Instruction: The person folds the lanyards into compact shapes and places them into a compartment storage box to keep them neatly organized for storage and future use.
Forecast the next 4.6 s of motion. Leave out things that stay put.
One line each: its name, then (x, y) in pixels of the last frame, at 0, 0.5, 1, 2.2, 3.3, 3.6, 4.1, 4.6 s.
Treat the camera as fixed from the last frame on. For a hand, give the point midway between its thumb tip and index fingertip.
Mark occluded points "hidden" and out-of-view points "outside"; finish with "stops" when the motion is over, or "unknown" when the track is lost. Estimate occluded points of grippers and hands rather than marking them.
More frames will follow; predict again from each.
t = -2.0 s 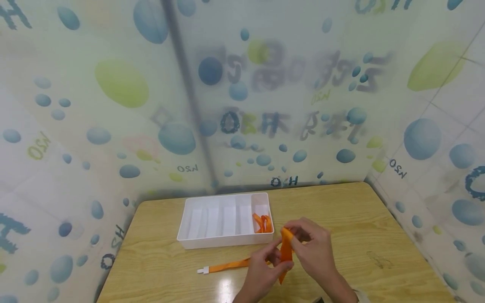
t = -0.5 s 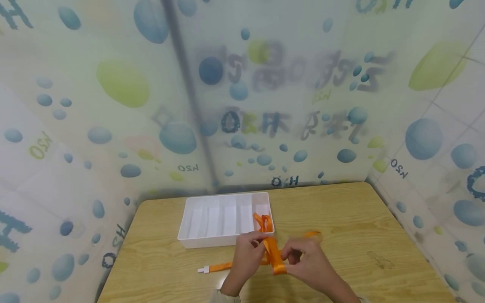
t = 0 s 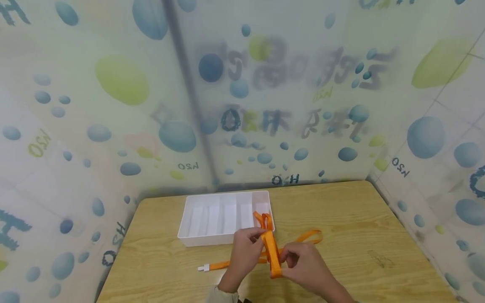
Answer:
orange lanyard with white clip: (272, 254) (275, 255) (277, 257) (274, 260) (287, 248) (287, 248) (287, 250) (290, 251)
left hand: (265, 235) (270, 239) (273, 241) (269, 237) (281, 250) (281, 250) (282, 256) (283, 254)
right hand: (271, 267) (268, 262) (267, 269) (267, 273) (281, 251) (280, 250) (279, 253) (282, 254)

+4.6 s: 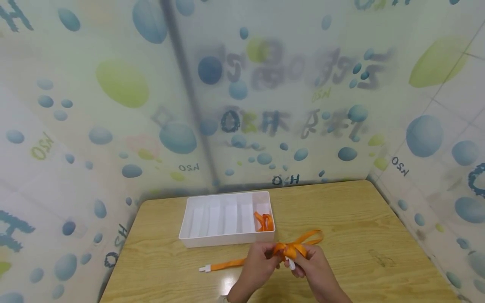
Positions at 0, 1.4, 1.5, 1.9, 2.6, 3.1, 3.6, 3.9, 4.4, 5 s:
orange lanyard with white clip: (290, 251) (284, 242) (283, 242) (281, 241) (276, 242) (276, 242) (273, 240) (270, 240) (269, 240) (265, 238)
left hand: (283, 254) (281, 247) (282, 246) (280, 248) (279, 246) (276, 246) (273, 243) (270, 240) stops
right hand: (282, 253) (275, 245) (274, 246) (273, 248) (274, 251) (276, 249) (274, 249) (272, 248) (272, 244) (268, 246)

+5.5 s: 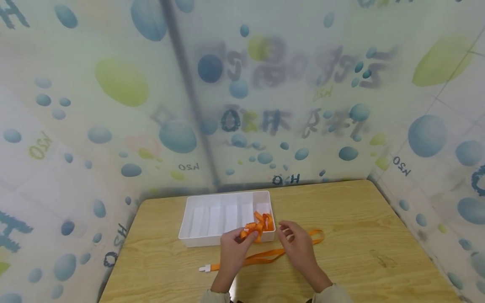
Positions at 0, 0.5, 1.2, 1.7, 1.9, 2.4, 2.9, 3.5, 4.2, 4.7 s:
orange lanyard with white clip: (252, 231) (243, 224) (241, 220) (244, 220) stops
left hand: (253, 234) (243, 228) (239, 224) (242, 223) (244, 220) (243, 219) (242, 222) (246, 233) (251, 249) (252, 258)
right hand: (273, 228) (268, 228) (268, 229) (268, 229) (268, 229) (269, 229) (269, 230) (273, 235) (278, 247) (277, 252)

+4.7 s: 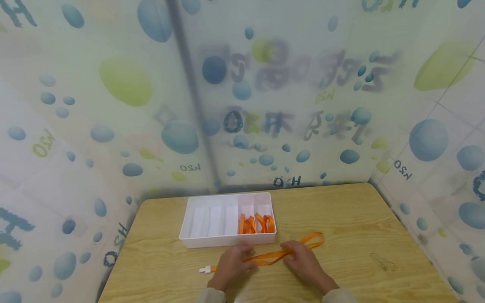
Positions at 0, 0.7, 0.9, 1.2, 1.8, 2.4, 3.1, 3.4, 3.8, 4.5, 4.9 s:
orange lanyard with white clip: (266, 258) (266, 259) (267, 259) (269, 258) (273, 250) (274, 246) stops
left hand: (252, 259) (250, 263) (250, 264) (253, 263) (262, 257) (265, 254) (269, 256) (273, 257) (274, 254) (275, 255) (274, 251)
right hand: (278, 253) (277, 254) (277, 255) (277, 256) (271, 249) (273, 239) (273, 232) (271, 230) stops

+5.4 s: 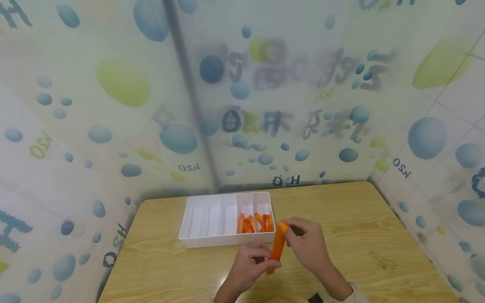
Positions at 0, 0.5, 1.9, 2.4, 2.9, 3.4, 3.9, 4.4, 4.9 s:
orange lanyard with white clip: (278, 246) (279, 247) (265, 254) (264, 255) (264, 256) stops
left hand: (275, 262) (274, 264) (265, 244) (265, 242) (264, 238) (263, 236) (260, 234) (259, 231) (260, 235)
right hand: (276, 226) (275, 228) (257, 254) (256, 257) (255, 259) (258, 255) (254, 260) (253, 266) (257, 276)

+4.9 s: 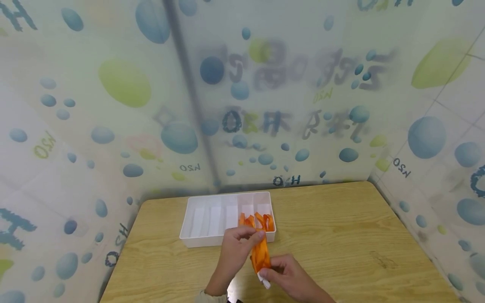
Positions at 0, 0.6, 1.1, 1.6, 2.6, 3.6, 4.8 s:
orange lanyard with white clip: (261, 255) (267, 258) (272, 252) (274, 246) (269, 245) stops
left hand: (260, 234) (262, 241) (265, 246) (266, 247) (268, 244) (270, 245) (266, 244)
right hand: (257, 274) (262, 270) (266, 257) (267, 250) (263, 254) (265, 248) (266, 248)

